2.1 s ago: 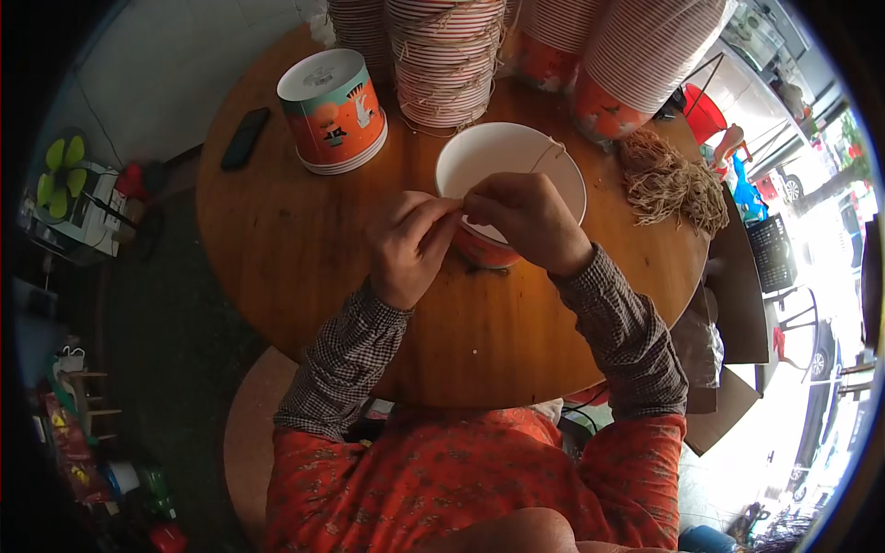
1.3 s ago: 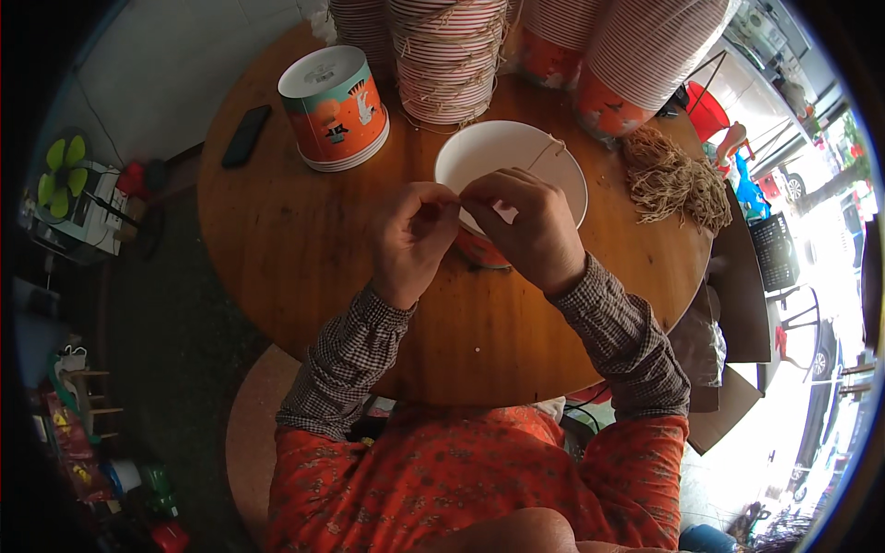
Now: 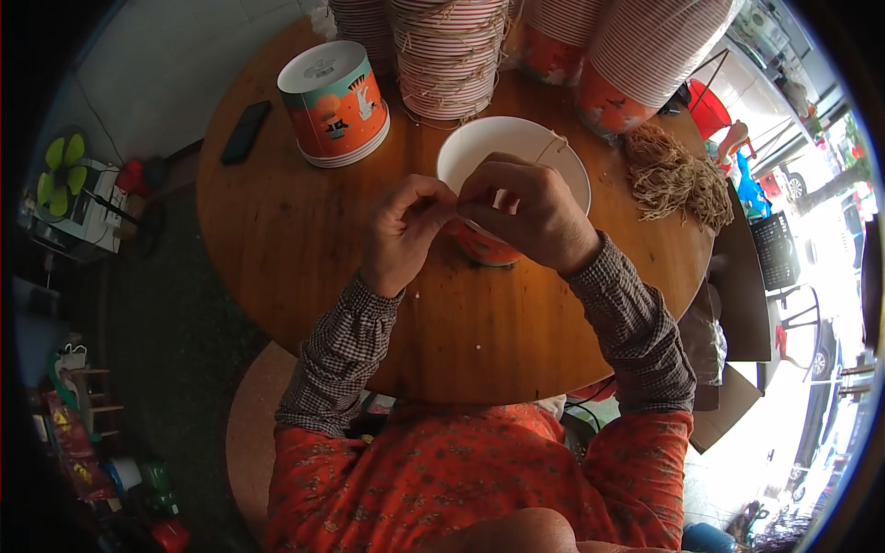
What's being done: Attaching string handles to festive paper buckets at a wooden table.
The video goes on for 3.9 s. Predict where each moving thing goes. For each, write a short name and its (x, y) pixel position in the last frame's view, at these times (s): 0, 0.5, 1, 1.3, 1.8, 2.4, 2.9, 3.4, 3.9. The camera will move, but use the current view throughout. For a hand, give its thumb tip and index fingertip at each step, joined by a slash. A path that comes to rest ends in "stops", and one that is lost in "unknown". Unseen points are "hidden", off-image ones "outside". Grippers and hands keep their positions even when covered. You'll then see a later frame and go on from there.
tan twine string: (543, 151) (548, 148) (551, 147) (557, 146) (475, 194) (469, 196) (475, 197) (467, 191) (542, 151)
left hand: (451, 204)/(450, 199) (456, 209)/(454, 200) (459, 209)/(456, 199) (463, 210)/(459, 198) (470, 213)/(464, 197) (457, 211)/(459, 193) (459, 210)/(462, 186) (452, 206)/(454, 185) (460, 212)/(465, 202)
right hand: (469, 213)/(470, 202) (472, 215)/(470, 207) (476, 200)/(478, 187) (478, 197)/(479, 163) (483, 180)/(492, 150) (476, 192)/(480, 165) (481, 179)/(489, 160) (491, 202)/(473, 195) (483, 217)/(483, 199)

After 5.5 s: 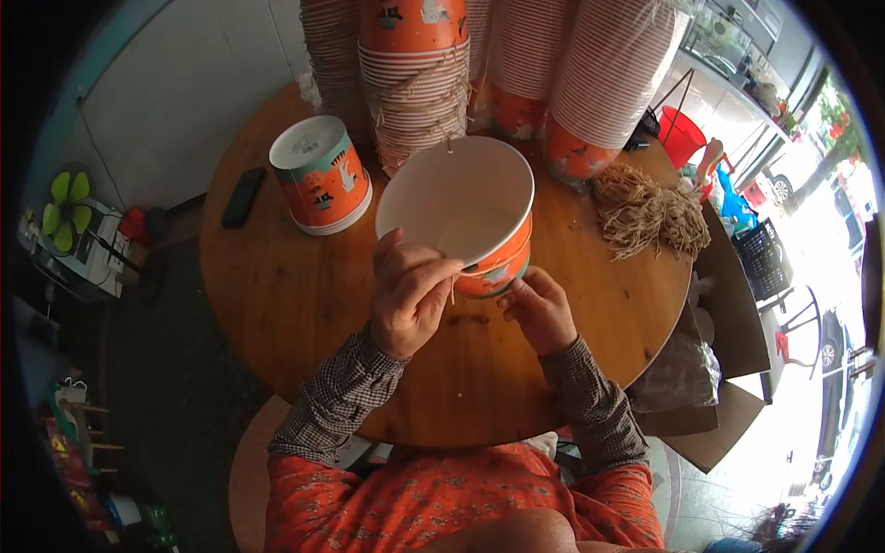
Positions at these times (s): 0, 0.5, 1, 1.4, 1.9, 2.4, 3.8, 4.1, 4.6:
orange festive paper bucket: (460, 216) outside outside (413, 6) (408, 18) stops
orange festive paper bucket: (319, 173) (319, 173) (319, 173) (319, 173) (315, 172) (323, 167) (334, 168) (330, 166) (300, 66)
left hand: (450, 270)/(456, 255) (443, 279)/(449, 259) (467, 320)/(471, 300) (470, 324)/(473, 305) (421, 266)/(419, 251) (363, 247)/(337, 219) (360, 250)/(358, 223) (385, 242)/(361, 219) (392, 239)/(365, 217)
right hand: (518, 274)/(509, 272) outside outside outside (322, 158)/(318, 148) (323, 153)/(325, 153) (326, 157)/(334, 145) (327, 154)/(335, 146) (346, 20)/(347, 21)

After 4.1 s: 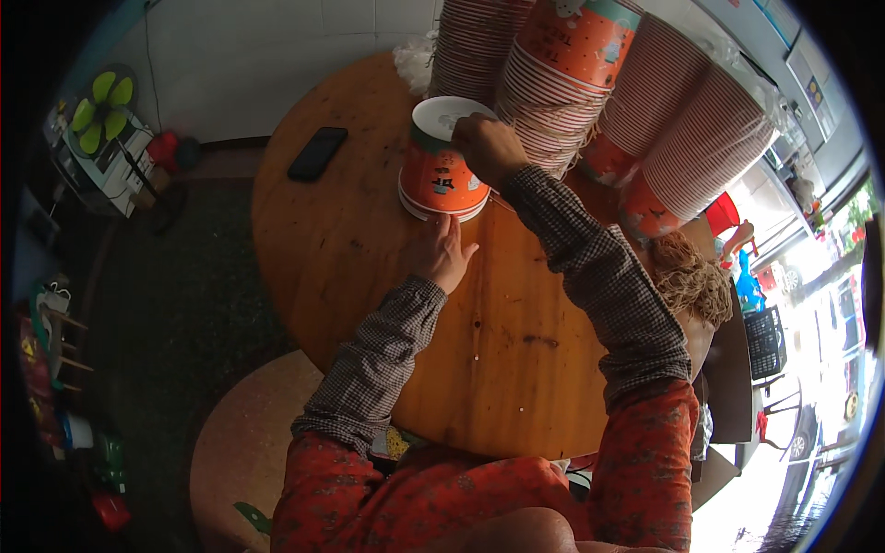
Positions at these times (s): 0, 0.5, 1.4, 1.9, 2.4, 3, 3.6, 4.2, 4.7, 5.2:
orange festive paper bucket: (447, 155) (472, 47) (590, 257) (590, 257) (590, 257) (590, 257) (590, 257) (588, 255) (585, 258) (596, 262)
left hand: (469, 244)/(448, 215) (475, 244)/(453, 214) (469, 260)/(471, 235) (514, 291)/(512, 282) (550, 320)/(544, 345) (547, 324)/(543, 325) (545, 327)/(548, 323) (551, 279)/(560, 267) (577, 289)/(577, 276) (576, 288)/(582, 274)
right hand: (448, 142)/(456, 136) (533, 26)/(529, 26) (662, 277)/(661, 276) (623, 300)/(625, 297) (562, 334)/(561, 331) (560, 335)/(566, 328) (568, 332)/(568, 332) (586, 317)/(585, 316) (587, 334)/(593, 326) (580, 339)/(590, 329)

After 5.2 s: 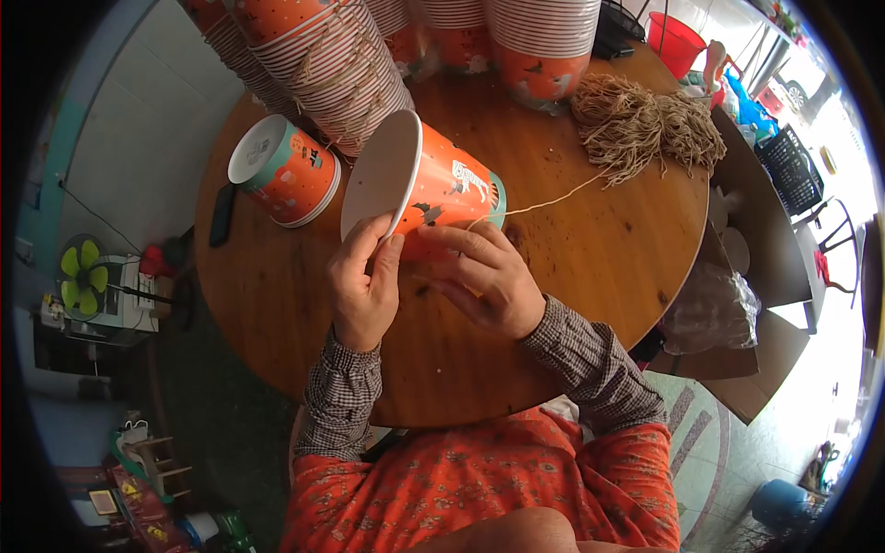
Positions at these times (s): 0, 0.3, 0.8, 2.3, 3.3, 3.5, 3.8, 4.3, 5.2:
orange festive paper bucket: (419, 187) (427, 189) (392, 206) (383, 206) (384, 211) (389, 209) (384, 209) (388, 212) (399, 206)
tan twine string: (532, 209) (533, 228) (529, 238) (545, 223) (546, 222) (548, 222) (542, 228) (562, 218) (503, 238)
left hand: (394, 234)/(396, 213) (405, 241)/(408, 219) (398, 262)/(417, 231) (417, 247)/(413, 242) (427, 247)/(427, 220) (430, 245)/(432, 213) (428, 224)/(432, 222) (444, 211)/(450, 205) (475, 216)/(474, 217)
right hand: (441, 285)/(440, 271) (445, 303)/(432, 287) (439, 306)/(433, 295) (465, 222)/(457, 226) (452, 226)/(450, 222) (448, 228)/(450, 223) (444, 231)/(449, 226) (466, 223)/(463, 206) (498, 192)/(504, 173)

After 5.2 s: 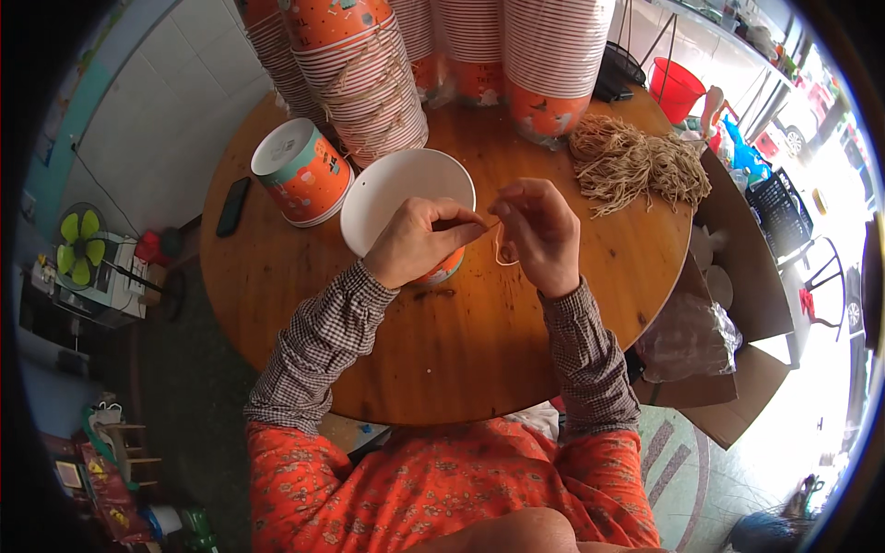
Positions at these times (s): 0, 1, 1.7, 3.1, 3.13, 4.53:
tan twine string: (499, 249) (491, 242) (492, 252) (476, 232) stops
left hand: (477, 228)/(475, 229) (468, 215)/(472, 221) (466, 216)/(473, 214) (464, 228)/(462, 220) (465, 229)/(463, 220) (453, 222)/(467, 228)
right hand: (499, 207)/(505, 192) (503, 208)/(502, 203) (488, 218)/(487, 206) (479, 235)/(484, 232) (479, 235)/(484, 231) (472, 236)/(477, 232)

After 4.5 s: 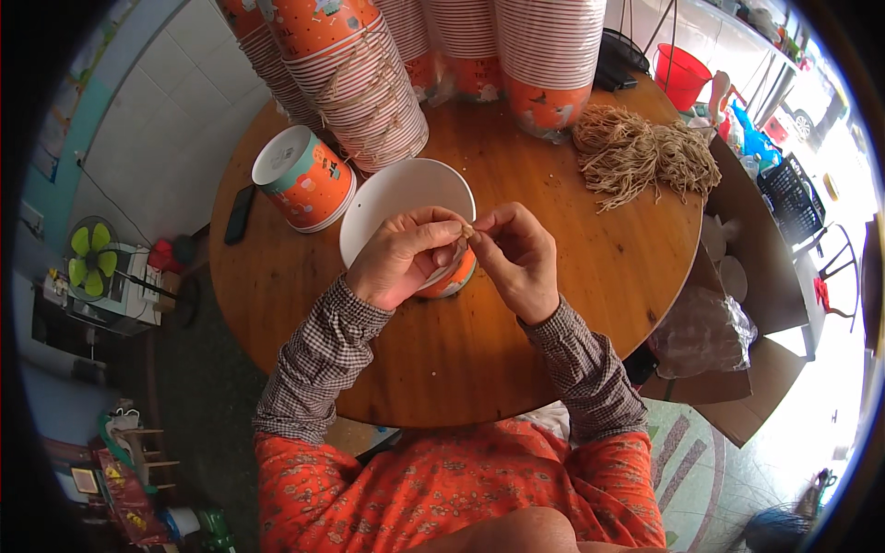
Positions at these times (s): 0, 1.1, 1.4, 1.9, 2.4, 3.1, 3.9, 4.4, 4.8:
orange festive paper bucket: (409, 225) (417, 228) (416, 227) (420, 228) (431, 226) (624, 246) (457, 240) (429, 231) (429, 231)
tan twine string: (467, 232) (493, 258) (492, 252) (476, 233) (494, 256) (620, 166) (544, 110) (428, 225) (443, 228)
left hand: (449, 225)/(463, 230) (464, 233)/(466, 230) (469, 236)/(473, 231) (476, 240)/(477, 231) (464, 248)/(456, 241) (498, 294)/(504, 261) (411, 285)/(437, 280) (421, 278)/(467, 278) (469, 314)/(476, 307)
right hand: (469, 238)/(475, 234) (492, 219)/(490, 221) (501, 212)/(499, 213) (484, 230)/(484, 224) (494, 223)/(499, 194) (629, 166)/(626, 150) (795, 85)/(766, 44) (500, 295)/(460, 263) (487, 314)/(456, 278)

